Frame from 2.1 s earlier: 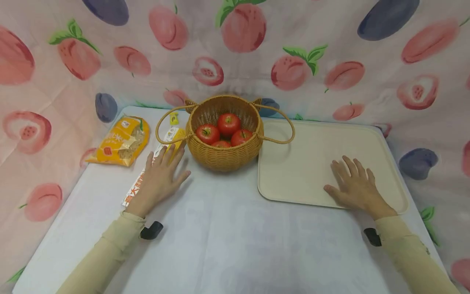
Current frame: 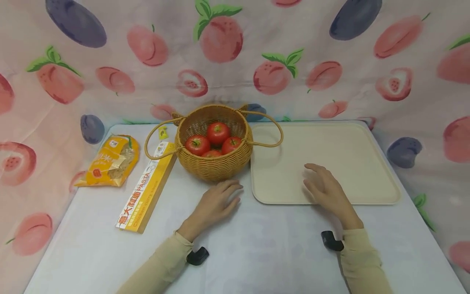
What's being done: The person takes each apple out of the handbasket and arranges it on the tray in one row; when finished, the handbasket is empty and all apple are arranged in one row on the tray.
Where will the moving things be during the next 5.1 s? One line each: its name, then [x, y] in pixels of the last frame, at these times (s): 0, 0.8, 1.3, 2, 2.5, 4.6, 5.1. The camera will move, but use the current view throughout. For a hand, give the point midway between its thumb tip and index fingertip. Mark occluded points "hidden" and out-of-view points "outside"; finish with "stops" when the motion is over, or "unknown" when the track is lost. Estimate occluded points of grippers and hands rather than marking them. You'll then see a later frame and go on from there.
red apple: [233, 147] [233, 147] [233, 147] [233, 147] [233, 147] hidden [222, 144]
left hand: [242, 193] [260, 198] stops
right hand: [305, 173] [267, 147] [245, 135] [225, 139] [223, 141] unknown

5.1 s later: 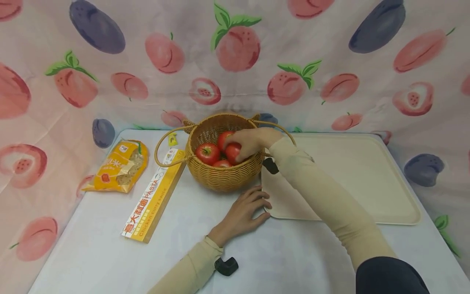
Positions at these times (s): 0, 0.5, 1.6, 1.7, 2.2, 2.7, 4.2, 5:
red apple: [235, 153] [236, 150] [246, 143] [247, 144] [255, 144] [265, 148] [310, 169] [309, 173]
left hand: [271, 212] [271, 212] [271, 212] [271, 212] [271, 212] [271, 212] [279, 218] [283, 219]
right hand: [231, 155] [229, 151] [238, 141] [239, 142] [249, 144] [259, 148] [303, 167] [301, 172]

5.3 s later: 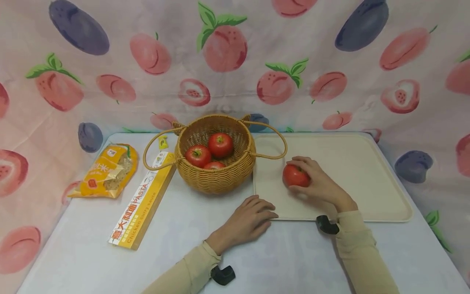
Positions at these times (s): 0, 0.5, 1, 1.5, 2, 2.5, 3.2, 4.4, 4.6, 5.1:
right hand: [290, 176] [291, 174] [291, 170] [286, 163] [272, 154] [253, 151] [232, 150] [213, 169] stops

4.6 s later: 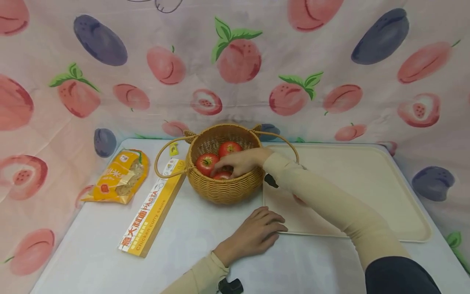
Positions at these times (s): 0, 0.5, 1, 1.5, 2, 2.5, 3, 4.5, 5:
red apple: [222, 176] [222, 177] [221, 176] [221, 173] [220, 169] [224, 164] [231, 159] [268, 153] [284, 156]
right hand: [222, 178] [221, 178] [218, 180] [217, 175] [216, 171] [217, 163] [224, 158] [265, 147] [282, 150]

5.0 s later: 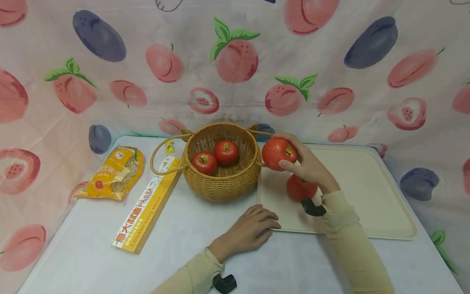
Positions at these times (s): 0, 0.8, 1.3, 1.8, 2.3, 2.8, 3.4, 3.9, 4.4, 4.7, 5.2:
red apple: [279, 154] [300, 162] [311, 166] [320, 169] [329, 172] [334, 175] [334, 183] stops
right hand: [277, 149] [298, 156] [308, 159] [316, 164] [326, 167] [332, 170] [329, 176] [330, 178] [330, 178] [331, 173] [322, 164]

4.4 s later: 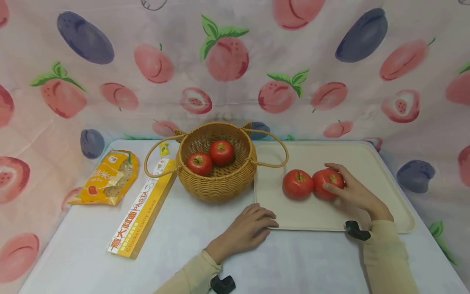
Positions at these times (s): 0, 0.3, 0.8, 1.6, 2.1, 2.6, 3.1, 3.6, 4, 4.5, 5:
right hand: [326, 174] [326, 170] [317, 160] [288, 155] [266, 156] [252, 155] [238, 155] [228, 154] [222, 154] [217, 153] [215, 155]

